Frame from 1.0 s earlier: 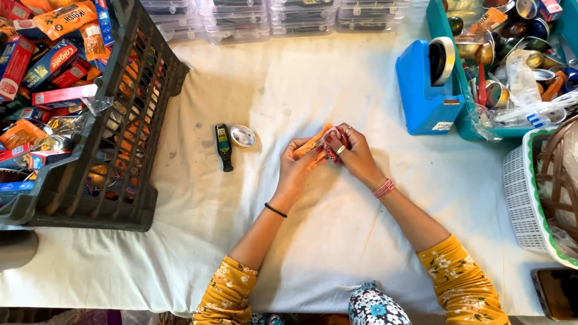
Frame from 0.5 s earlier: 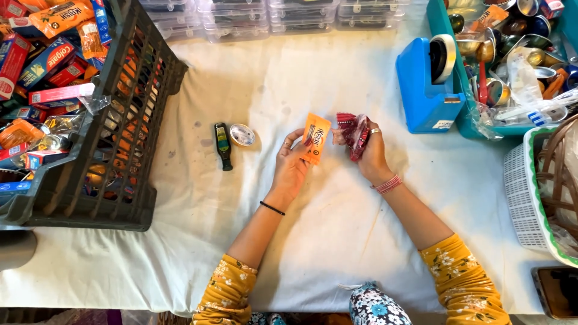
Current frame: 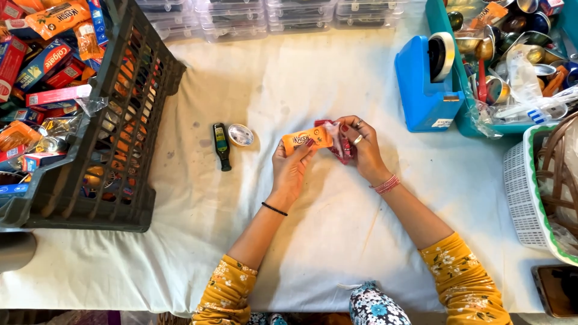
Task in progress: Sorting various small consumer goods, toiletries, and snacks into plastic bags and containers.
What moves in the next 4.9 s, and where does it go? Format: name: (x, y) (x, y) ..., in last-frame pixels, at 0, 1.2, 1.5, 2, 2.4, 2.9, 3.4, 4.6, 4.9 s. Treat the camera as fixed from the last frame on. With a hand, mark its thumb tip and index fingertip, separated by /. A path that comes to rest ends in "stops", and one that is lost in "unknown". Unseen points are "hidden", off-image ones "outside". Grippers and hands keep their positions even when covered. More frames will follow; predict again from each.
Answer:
orange sachet: (306, 140) (315, 149) (321, 155) (316, 144) (310, 135) (308, 144) (312, 140) (298, 140) (304, 146)
red patterned cloth: (338, 140) (334, 147) (335, 144) (348, 123) (311, 140) (310, 122) (330, 121) (314, 131) (309, 140)
left hand: (307, 144)/(300, 136) (323, 154)/(317, 140) (330, 159)/(325, 140) (316, 149)/(311, 131) (286, 134)/(304, 126) (271, 128)/(306, 124) (302, 147)/(303, 123) (305, 139)/(312, 128) (289, 132)/(311, 125)
right hand: (344, 128)/(338, 125) (331, 136)/(330, 133) (337, 131)/(333, 134) (345, 127)/(352, 118) (319, 157)/(305, 145) (322, 151)/(307, 133) (342, 131)/(335, 112) (333, 138)/(332, 127) (323, 153)/(314, 137)

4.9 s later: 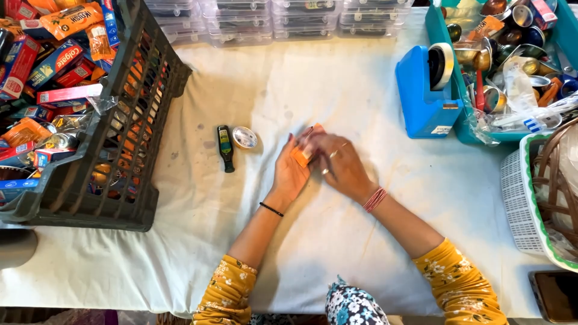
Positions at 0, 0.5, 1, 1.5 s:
orange sachet: (304, 151) (315, 138) (316, 137) (317, 134)
red patterned cloth: (310, 144) (304, 154) (304, 145) (305, 142)
left hand: (290, 136)/(312, 130) (276, 133)/(310, 130) stops
right hand: (324, 158)/(316, 142) (319, 167)/(301, 148) (312, 176)/(298, 154) (303, 179)/(296, 152)

